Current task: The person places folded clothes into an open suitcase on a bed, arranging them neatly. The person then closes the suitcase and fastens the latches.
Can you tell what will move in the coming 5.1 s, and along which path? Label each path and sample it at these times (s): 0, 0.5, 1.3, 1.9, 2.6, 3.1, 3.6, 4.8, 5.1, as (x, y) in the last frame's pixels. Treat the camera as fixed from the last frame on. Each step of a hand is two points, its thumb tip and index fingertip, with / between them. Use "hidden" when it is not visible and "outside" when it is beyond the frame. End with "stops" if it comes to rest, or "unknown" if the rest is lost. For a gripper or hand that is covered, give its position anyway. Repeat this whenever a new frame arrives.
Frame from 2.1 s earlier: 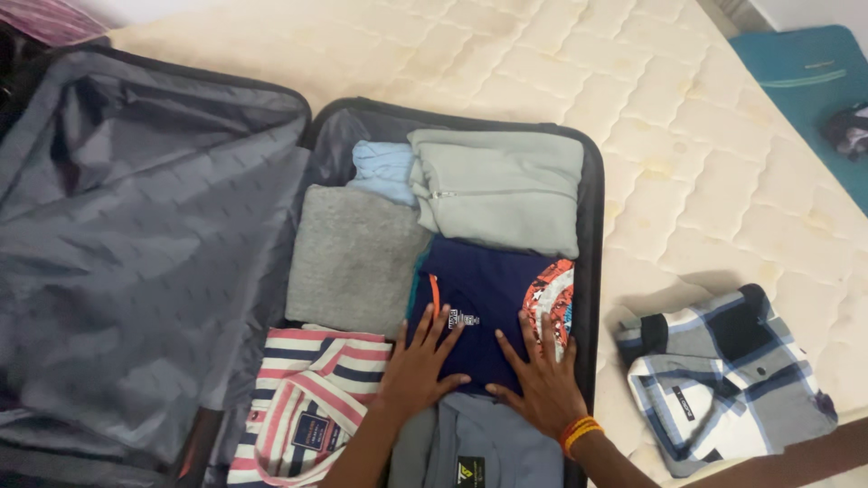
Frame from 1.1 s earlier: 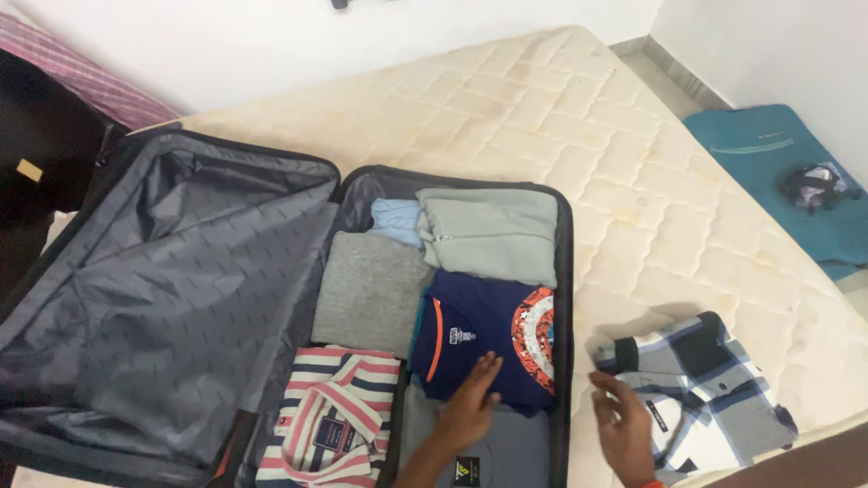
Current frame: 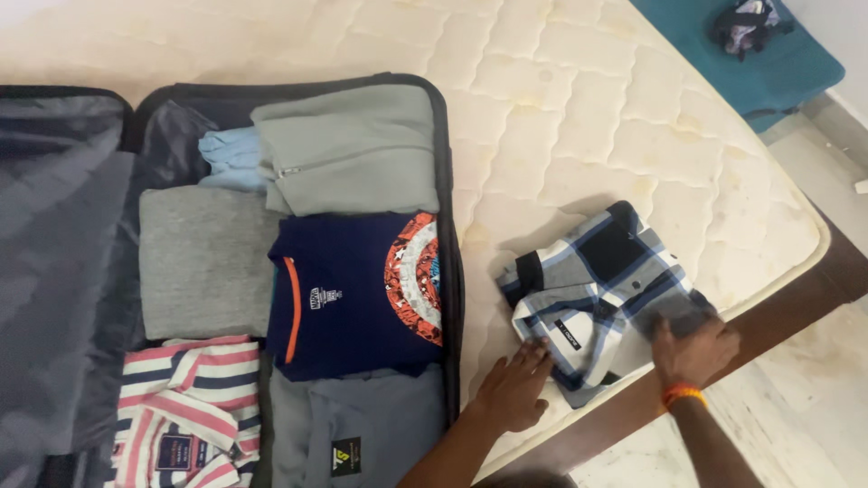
folded plaid shirt: (606, 298) (612, 302) (608, 310) (427, 333) (255, 338) (192, 284) (222, 263) (214, 263) (214, 263)
left hand: (544, 406)/(549, 355) (548, 416)/(548, 372) (605, 427)/(612, 421) (396, 314)/(438, 295) (125, 394)/(181, 360) (162, 365)/(161, 353) (190, 357)/(179, 353) (201, 383)/(166, 356) (211, 415)/(177, 390)
right hand: (660, 318)/(709, 317) (663, 277)/(695, 268) (623, 275)/(619, 241) (497, 282)/(481, 265) (287, 303)/(284, 245) (215, 223)/(178, 195) (202, 186)/(179, 156) (235, 356)/(234, 306) (271, 387)/(267, 335)

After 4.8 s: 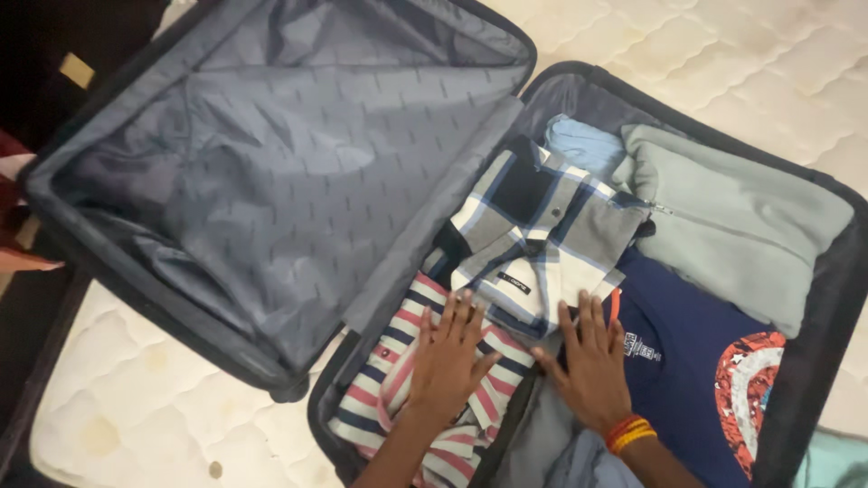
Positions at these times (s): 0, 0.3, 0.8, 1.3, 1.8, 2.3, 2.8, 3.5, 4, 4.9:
folded mint green shirt: (834, 461) (834, 461) (834, 461) (834, 461) (834, 461) outside outside outside (487, 435) (463, 425)
left hand: (499, 352)/(480, 303) (492, 389)/(475, 342) (581, 446)/(580, 400) outside outside outside outside (630, 438)/(645, 432) (419, 444)/(422, 364) (404, 419)/(390, 369)
right hand: (537, 349)/(563, 302) (553, 404)/(575, 351) (711, 468)/(726, 439) outside outside outside outside outside outside/(551, 422) (499, 465)/(518, 433)

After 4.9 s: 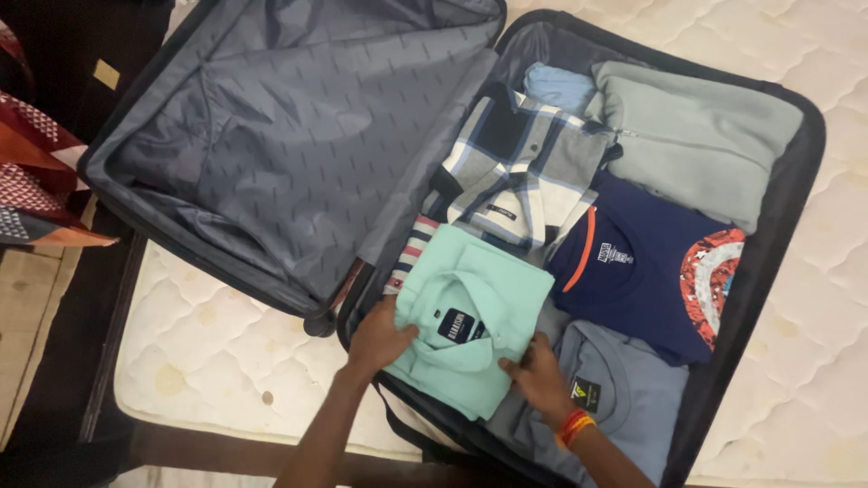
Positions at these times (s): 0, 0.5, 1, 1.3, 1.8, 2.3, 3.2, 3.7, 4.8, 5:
folded mint green shirt: (464, 321) (460, 320) (422, 288) stops
black buckle strap: (404, 427) (404, 427) (404, 427) (404, 427) (404, 427) (427, 438) (522, 296) (563, 221) (572, 136) (572, 134)
black buckle strap: hidden hidden hidden hidden hidden hidden hidden hidden (717, 98) (684, 40)
left hand: (416, 326)/(400, 291) (483, 339)/(455, 276) (486, 348)/(458, 284) (476, 353)/(459, 301) (379, 440)/(372, 416) (432, 458)/(437, 438) (512, 304)/(509, 305) (553, 252)/(547, 253) (543, 191)/(536, 194) (543, 191)/(537, 197)
right hand: (501, 356)/(517, 333) (461, 312)/(483, 270) (462, 320)/(477, 278) (467, 363)/(467, 314) (468, 366)/(468, 339) (471, 377)/(470, 355) (531, 305)/(521, 283) (572, 238)/(571, 232) (712, 86)/(731, 94) (706, 36)/(705, 40)

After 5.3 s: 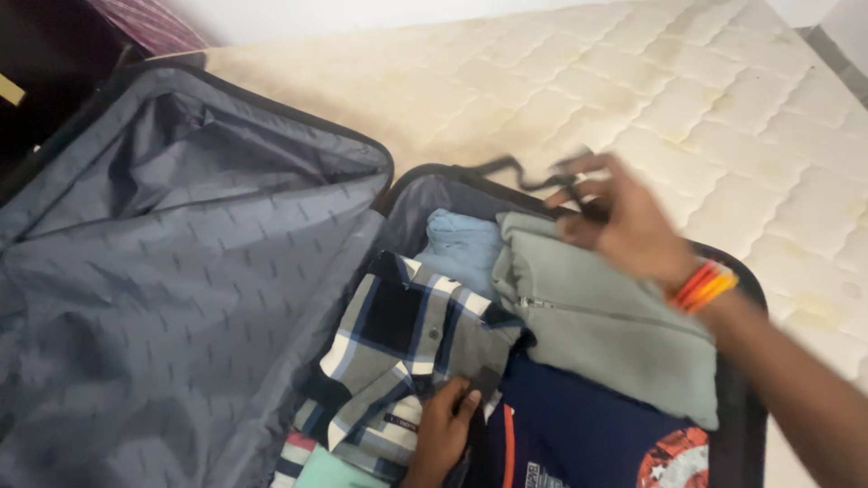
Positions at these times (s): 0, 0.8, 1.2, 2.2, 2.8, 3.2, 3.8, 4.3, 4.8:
black buckle strap: (484, 386) (471, 388) (471, 400) outside outside outside outside stops
black buckle strap: (570, 183) (514, 357) (545, 362) (567, 463) (501, 463) (467, 437) stops
left hand: (476, 392)/(469, 385) (471, 393)/(467, 396) (471, 400)/(469, 398) outside outside/(479, 483) outside outside outside outside
right hand: (567, 231)/(572, 178) (526, 390)/(522, 356) (541, 374)/(545, 364) (575, 455)/(549, 440) (561, 424)/(558, 405) outside outside/(309, 474) outside outside

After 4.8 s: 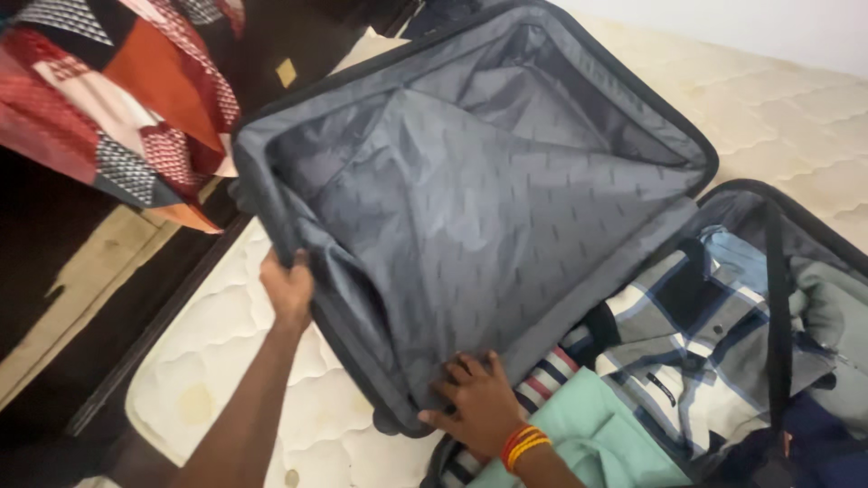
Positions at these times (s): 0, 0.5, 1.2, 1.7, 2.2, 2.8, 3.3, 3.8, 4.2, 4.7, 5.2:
red hard-shell suitcase: (576, 271) (567, 280) (667, 359) (776, 397) (742, 446) outside outside (719, 481) stops
left hand: (301, 252)/(296, 238) (289, 277)/(276, 247) outside/(329, 435) outside outside outside outside (385, 477)/(392, 450) (431, 453)/(450, 443) (452, 422)/(464, 398) (434, 414)/(444, 405)
right hand: (423, 418)/(438, 383) (313, 308)/(317, 265) (358, 446)/(514, 473) unknown

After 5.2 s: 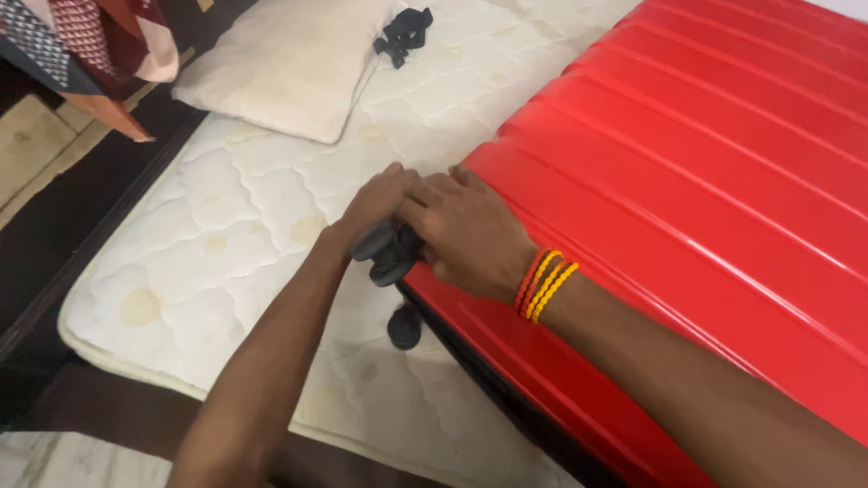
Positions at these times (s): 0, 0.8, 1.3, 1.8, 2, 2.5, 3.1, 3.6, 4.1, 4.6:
red hard-shell suitcase: (658, 230) (658, 230) (658, 230) (658, 230) (658, 230) (628, 238) (615, 220) (616, 215) (571, 213) (546, 185)
left hand: (413, 201)/(421, 194) (364, 283)/(370, 278) (467, 390)/(485, 375) outside outside outside outside outside (438, 483)/(445, 432) (234, 288)/(239, 250)
right hand: (431, 241)/(403, 215) (437, 232)/(413, 209) (457, 267)/(437, 225) (571, 455)/outside (589, 474)/(575, 479) outside outside outside (702, 442)/(710, 441) (539, 406)/(542, 402)

